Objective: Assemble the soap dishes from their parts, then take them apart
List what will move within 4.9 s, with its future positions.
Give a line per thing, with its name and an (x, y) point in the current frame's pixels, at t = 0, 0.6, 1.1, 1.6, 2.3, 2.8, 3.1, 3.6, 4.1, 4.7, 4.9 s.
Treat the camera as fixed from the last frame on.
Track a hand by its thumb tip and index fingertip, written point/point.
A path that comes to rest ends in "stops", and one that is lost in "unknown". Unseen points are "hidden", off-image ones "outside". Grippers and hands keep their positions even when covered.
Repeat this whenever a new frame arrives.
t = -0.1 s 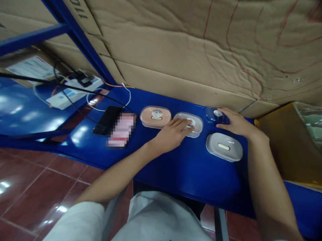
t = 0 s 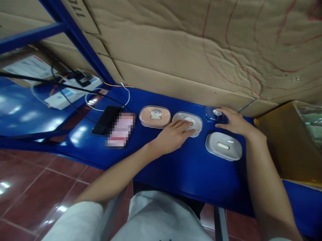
peach soap dish insert: (155, 117) (155, 117) (155, 117) (155, 117) (155, 117) (160, 119) (165, 132) (163, 141) (163, 141) (165, 139) (166, 144)
clear soap dish lid: (155, 114) (155, 114) (155, 114) (155, 114) (155, 114) (159, 116) (165, 129) (166, 112) (171, 109) stops
grey soap dish insert: (189, 125) (196, 131) stops
clear soap dish lid: (189, 123) (196, 127) stops
grey soap dish insert: (224, 146) (232, 150) (234, 150) (227, 148) (223, 147) (229, 137) (236, 143) stops
clear soap dish lid: (216, 114) (223, 120) (231, 145) (228, 145) (224, 144) (230, 135) (237, 142) stops
left hand: (186, 134)/(195, 131) (224, 158)/(234, 138) (212, 152)/(218, 135) (208, 151)/(213, 142) (209, 153)/(210, 143) (165, 124)/(164, 112) (167, 141)/(170, 130) (168, 122)/(167, 108) (170, 121)/(173, 111) (162, 152)/(169, 140) (163, 158)/(169, 145)
right hand: (215, 124)/(214, 111) (220, 128)/(221, 115) (226, 153)/(227, 136) (222, 159)/(223, 139) (219, 159)/(220, 137) (230, 146)/(230, 130) (208, 150)/(201, 139) (188, 164)/(181, 154) (192, 162)/(185, 152) stops

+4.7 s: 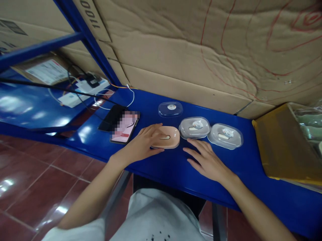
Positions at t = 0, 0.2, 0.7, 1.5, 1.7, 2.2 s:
peach soap dish insert: (166, 137) (166, 141) (166, 118) (168, 126) (171, 126) (157, 125)
clear soap dish lid: (196, 126) (196, 126) (196, 126) (194, 127) (194, 127) (194, 111)
left hand: (162, 148)/(170, 138) (163, 154)/(169, 142) (164, 128)/(168, 117) (171, 132)/(176, 122) (179, 129)/(184, 118) (185, 140)/(186, 130)
right hand: (190, 159)/(183, 150) (191, 159)/(184, 151) (191, 159)/(184, 150) (199, 138)/(191, 119) (199, 137)/(191, 117) (193, 118)/(193, 106)

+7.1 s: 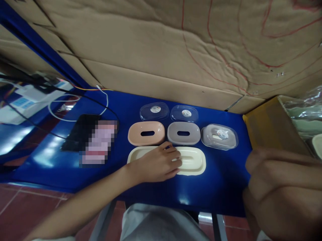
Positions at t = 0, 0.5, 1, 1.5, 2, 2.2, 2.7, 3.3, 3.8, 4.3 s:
grey soap dish insert: (219, 138) (219, 138) (219, 138) (219, 138) (219, 138) (219, 138) (219, 138) (218, 149) (221, 151) (222, 154)
clear soap dish lid: (220, 135) (220, 135) (220, 135) (219, 141) (216, 119) (211, 118) stops
left hand: (179, 169)/(176, 167) (179, 169)/(176, 167) (180, 169)/(177, 167) (181, 166)/(178, 164) (181, 162)/(178, 160) (179, 160)/(176, 160) (178, 162)/(176, 162) (179, 163)/(176, 163) stops

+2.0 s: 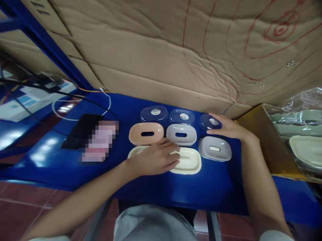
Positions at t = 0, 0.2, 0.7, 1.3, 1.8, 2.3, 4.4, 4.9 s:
peach soap dish insert: (146, 134) (146, 134) (146, 134) (146, 134) (146, 134) (146, 134) (152, 157) (152, 161)
grey soap dish insert: (215, 148) (215, 148) (215, 148) (213, 148) (215, 151) (215, 153) (226, 164) (226, 164)
left hand: (179, 160)/(176, 159) (177, 158)/(174, 158) (176, 160)/(174, 160) (177, 161)/(174, 161) (178, 161)/(175, 161) (178, 161)/(176, 161) (149, 170)/(153, 146) (151, 173)/(156, 150)
right hand: (208, 131)/(208, 114) (203, 130)/(203, 114) (210, 144)/(206, 129) (212, 160)/(208, 139) (214, 164)/(214, 154) (213, 166)/(214, 156) (176, 153)/(172, 146) (172, 159)/(167, 152)

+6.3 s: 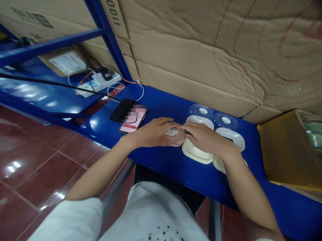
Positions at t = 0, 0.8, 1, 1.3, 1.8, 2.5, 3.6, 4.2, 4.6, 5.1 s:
peach soap dish insert: (173, 135) (170, 126) (170, 119) (164, 117) stops
clear soap dish lid: (173, 132) (169, 124) (170, 117) (165, 115) stops
grey soap dish insert: (200, 123) (196, 125) (199, 126) (198, 125) (201, 121) (192, 140) (192, 139) (191, 135) (190, 135) (189, 136)
clear soap dish lid: (201, 112) (201, 112) (201, 112) (201, 112) (201, 112) (201, 112) (200, 122) (193, 134) (191, 134) (189, 135)
cream soap dish base: (198, 152) (198, 152) (198, 152) (200, 150) (193, 141) (191, 149) (191, 139) hidden hidden hidden
left hand: (171, 144)/(179, 127) (168, 135)/(172, 119) (168, 124)/(174, 110) (192, 157)/(200, 144) (185, 150)/(195, 132) (185, 150)/(195, 136) (183, 147)/(194, 134) (187, 144)/(194, 121) (187, 145)/(193, 122) (186, 144)/(195, 119)
right hand: (188, 134)/(178, 134) (195, 130)/(184, 128) (204, 129)/(198, 119) (202, 135)/(197, 118) (203, 132)/(204, 112) (199, 151)/(194, 132) (197, 128)/(198, 111) (195, 143)/(188, 122) (192, 143)/(186, 126) (192, 144)/(186, 130)

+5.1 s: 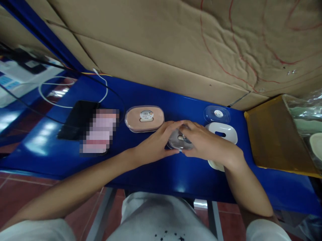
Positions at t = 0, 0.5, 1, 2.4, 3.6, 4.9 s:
grey soap dish insert: (179, 139) (180, 126) (185, 121) stops
clear soap dish lid: (180, 137) (180, 123) (185, 118) stops
grey soap dish insert: (221, 133) (221, 133) (221, 133) (199, 149) (190, 144) (192, 145)
clear soap dish lid: (217, 114) (217, 114) (217, 114) (217, 114) (217, 114) (218, 132)
cream soap dish base: (217, 165) (217, 165) (224, 159) (197, 153) (188, 147) (190, 148)
left hand: (178, 150)/(185, 121) (172, 136)/(177, 129) (181, 150)/(185, 145) (182, 162)/(192, 144) (178, 158)/(189, 141) (179, 159)/(188, 137)
right hand: (185, 149)/(175, 133) (185, 135)/(175, 115) (235, 156)/(234, 144) (203, 166)/(198, 142) (198, 158)/(190, 143) (221, 145)/(222, 127)

